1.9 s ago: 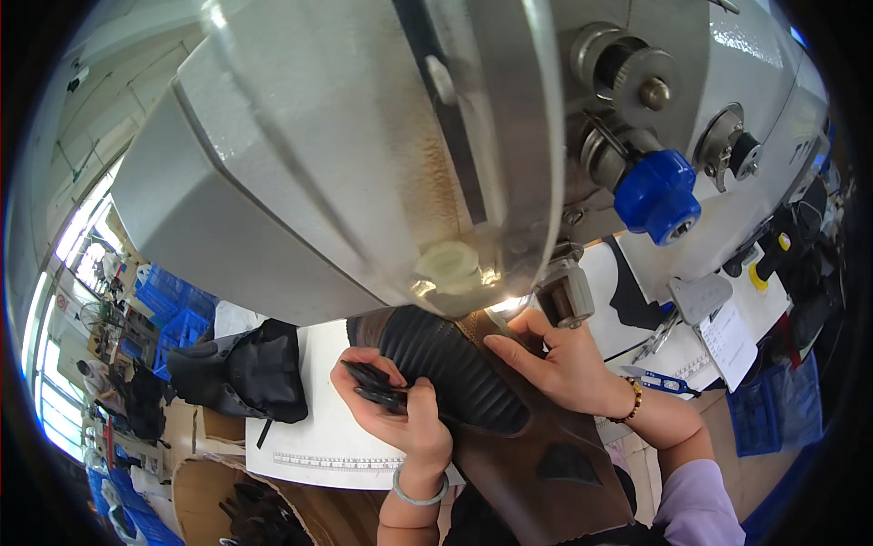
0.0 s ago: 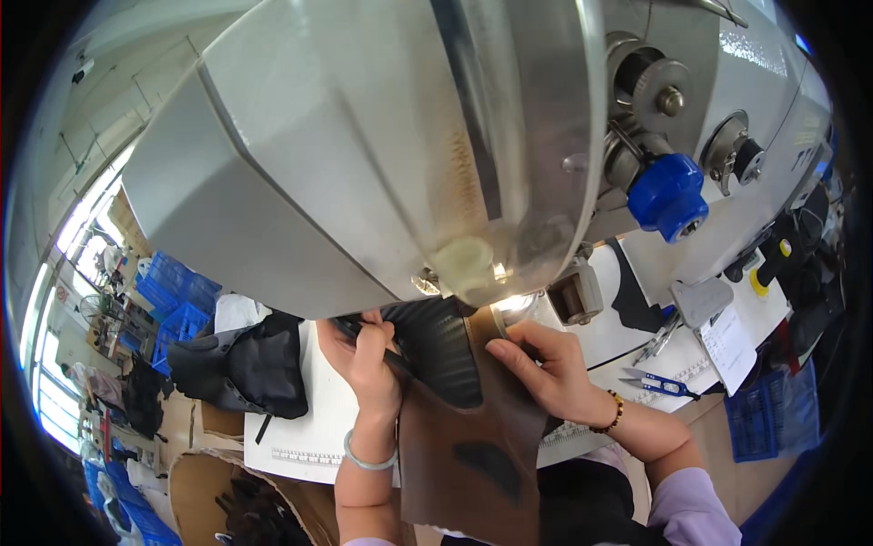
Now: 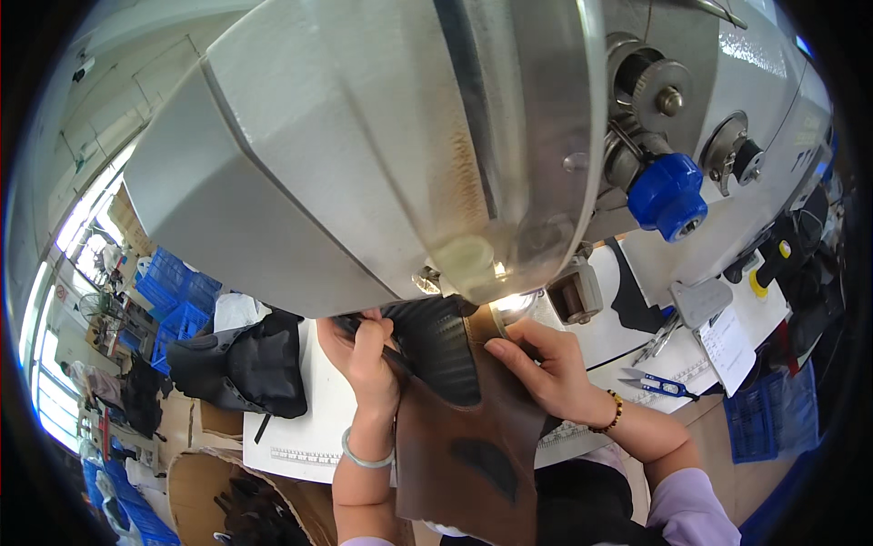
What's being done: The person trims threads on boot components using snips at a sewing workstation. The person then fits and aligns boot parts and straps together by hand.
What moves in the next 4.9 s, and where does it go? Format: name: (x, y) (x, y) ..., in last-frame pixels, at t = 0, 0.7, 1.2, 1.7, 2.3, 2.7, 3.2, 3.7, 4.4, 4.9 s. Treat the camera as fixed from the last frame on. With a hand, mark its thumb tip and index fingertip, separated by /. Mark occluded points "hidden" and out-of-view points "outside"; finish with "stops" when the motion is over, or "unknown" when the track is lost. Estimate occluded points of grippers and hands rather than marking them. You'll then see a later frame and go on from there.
brown leather boot upper with black panels: (464, 416) (451, 406) (436, 395) (420, 398) (414, 387) (421, 380) (414, 379) (391, 360) (370, 341) (377, 319)
left hand: (374, 319)/(356, 293) (368, 283)/(356, 269) (355, 271)/(351, 253) (355, 235)/(356, 215) (309, 294)/(315, 270) (276, 275)/(288, 249) (509, 370)/(495, 319) (484, 373)/(490, 317) (458, 356)/(480, 315) (447, 337)/(464, 311)
right hand: (493, 352)/(503, 349) (495, 341)/(493, 342) (492, 345)/(490, 345) (494, 345)/(501, 362) (543, 282)/(533, 297) (487, 251)/(478, 255) (518, 255)/(498, 250) (514, 247)/(500, 231) (522, 257)/(520, 263) (531, 260)/(532, 270)

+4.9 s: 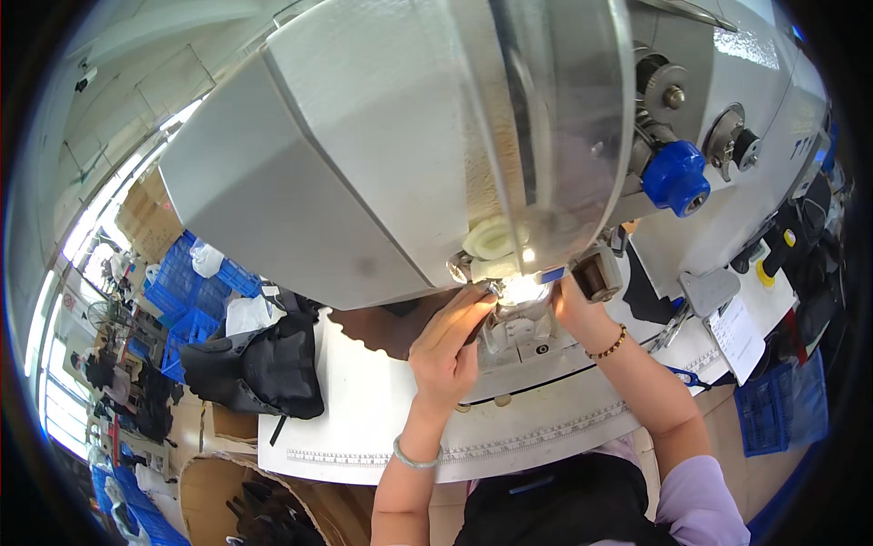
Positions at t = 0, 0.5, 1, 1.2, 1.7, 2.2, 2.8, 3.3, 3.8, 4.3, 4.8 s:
brown leather boot upper with black panels: (393, 317) (393, 318) (417, 232) (345, 177) outside stops
black leather boot upper: (259, 366) (259, 366) (259, 366) (259, 366) (259, 366) (259, 366) (259, 366) (259, 366) (230, 382) (195, 435) (203, 410)
short black strap: (277, 430) (277, 430) (277, 430) (277, 430) (277, 430) (277, 430) (277, 430) (298, 440) hidden hidden hidden
left hand: (467, 329)/(485, 303) (482, 332)/(488, 304) (383, 224)/(376, 212) (276, 207)/(276, 211) (284, 450)/(283, 448) (289, 431)/(277, 429) (313, 439)/(283, 433) (309, 445)/(306, 448) (249, 510)/(240, 499) (244, 492)/(230, 471) (173, 488)/(158, 486)
right hand: (546, 252)/(547, 262) (547, 244)/(537, 246) (558, 221)/(546, 221) (571, 229)/(558, 220) (577, 285)/(574, 272) (522, 369)/(522, 364) (509, 362)/(508, 359) (495, 395)/(491, 389) (245, 360)/(246, 347) (152, 375)/(155, 354) (262, 389)/(248, 404)

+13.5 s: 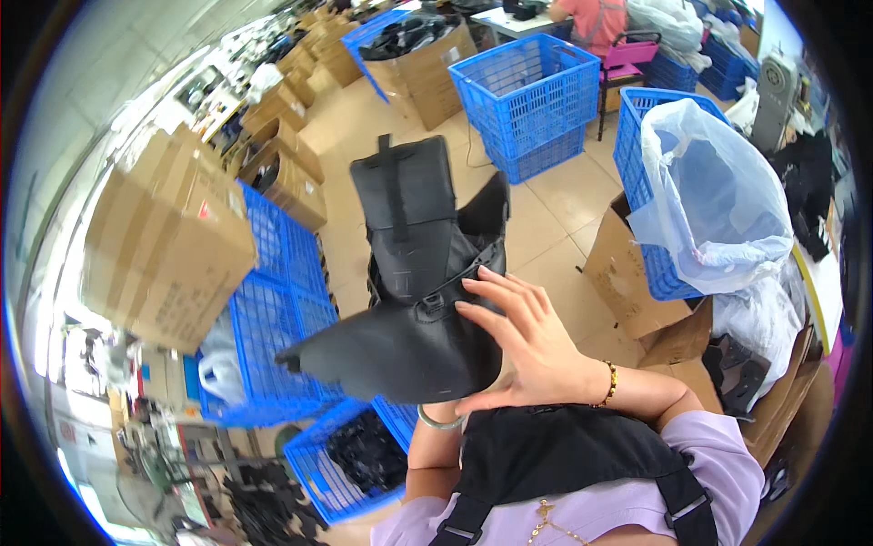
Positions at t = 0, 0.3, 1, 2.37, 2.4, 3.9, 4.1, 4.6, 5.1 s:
black leather boot upper: (416, 287) (394, 131) (351, 60) (325, 46) (323, 47) (303, 38) (306, 36) (310, 38) (332, 26)
right hand: (465, 404)/(464, 306) (439, 160)/(431, 131) (367, 47)/(370, 54) (336, 47)/(330, 43) (333, 48)/(327, 44) (308, 35)/(308, 37) (313, 32)/(312, 34) (313, 34)/(315, 36) (333, 24)/(335, 26)

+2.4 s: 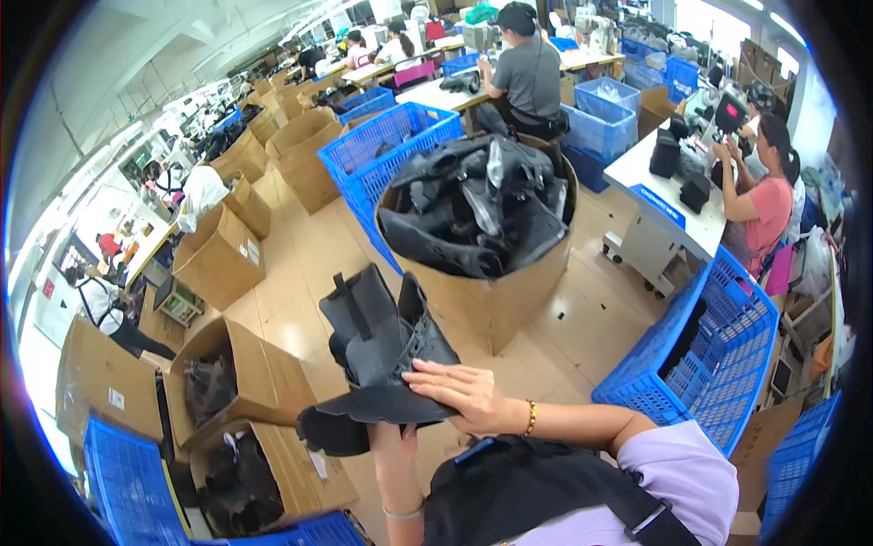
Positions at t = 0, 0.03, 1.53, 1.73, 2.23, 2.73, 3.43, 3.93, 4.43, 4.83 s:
black leather boot upper: (379, 362) (369, 357) (253, 159) (259, 149) (266, 144) (302, 120) (342, 103) (355, 100) (365, 93) (392, 77)
short black strap: hidden hidden hidden hidden hidden (278, 131) hidden hidden hidden (363, 78)
empty rectangular cardboard box: hidden hidden (367, 130) (367, 130) (367, 130) (367, 130) (378, 130) (385, 133) (380, 113) (388, 109)
left hand: (391, 392)/(398, 391) (376, 382)/(382, 381) (250, 162)/(253, 171) (257, 148)/(262, 156) (265, 146)/(268, 152) (287, 124)/(290, 128) (340, 149)/(344, 151) (341, 144)/(342, 145) (348, 106)/(349, 107) (368, 76)/(370, 76)
right hand: (449, 400)/(425, 387) (429, 394)/(404, 379) (262, 153)/(263, 157) (271, 142)/(271, 146) (271, 138)/(275, 141) (305, 118)/(308, 122) (340, 101)/(342, 107) (350, 97)/(355, 100) (364, 91)/(368, 94) (389, 78)/(394, 81)

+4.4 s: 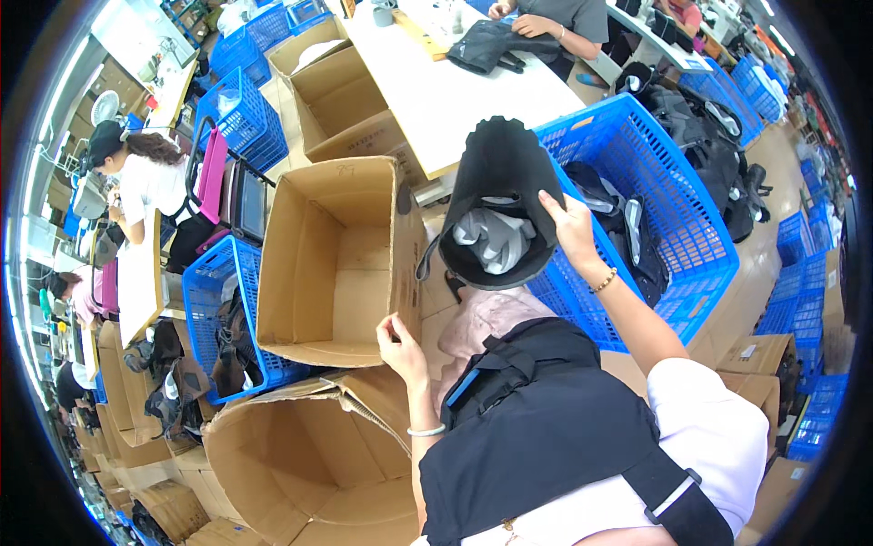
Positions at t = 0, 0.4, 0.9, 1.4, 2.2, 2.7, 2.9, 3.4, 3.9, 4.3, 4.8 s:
black leather boot upper: (499, 207) (479, 102) (469, 97) (450, 62) (454, 71) (449, 85) (445, 83) (444, 86) (442, 89) stops
short black strap: hidden (424, 183) (445, 132) (434, 89) (487, 85) (469, 63) (457, 62) (442, 78) (439, 84) stops
empty rectangular cardboard box: (341, 262) (321, 247) stops
left hand: (396, 321)/(394, 318) (422, 156)/(422, 154) (428, 105)/(438, 110) (418, 71)/(437, 69) (443, 56)/(439, 63) (414, 69)/(421, 74) (413, 69)/(420, 73) (420, 68)/(424, 76) (422, 75)/(424, 82) (432, 77)/(426, 83) (432, 82)/(429, 88)
right hand: (544, 195)/(539, 192) (518, 104)/(519, 105) (518, 130)/(500, 113) (477, 89)/(477, 92) (489, 88)/(488, 96) (481, 64)/(481, 74) (465, 61)/(467, 70) (453, 82)/(462, 87) stops

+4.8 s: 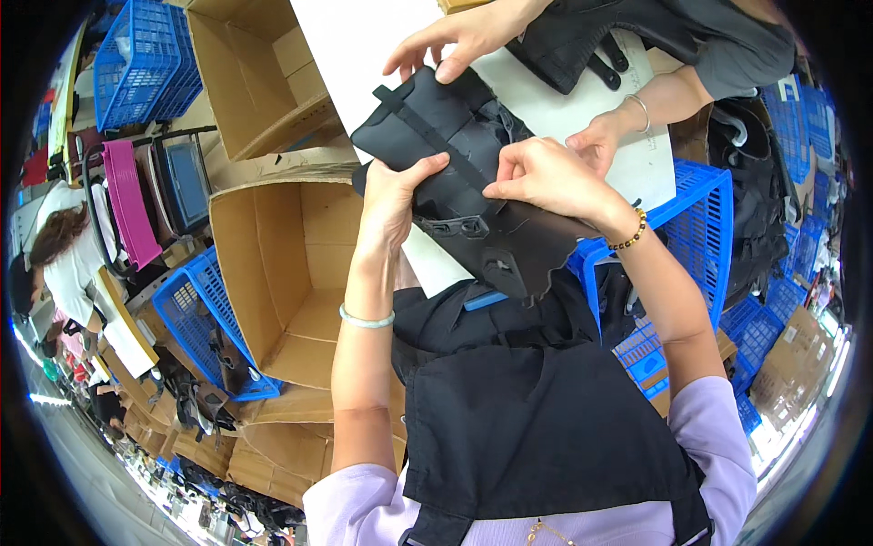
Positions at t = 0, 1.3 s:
black leather boot upper: (461, 184) (498, 187)
short black strap: (460, 164) (482, 139)
left hand: (444, 156)/(433, 138) (457, 120)/(457, 120)
right hand: (492, 195)/(508, 191) (519, 195)/(493, 169)

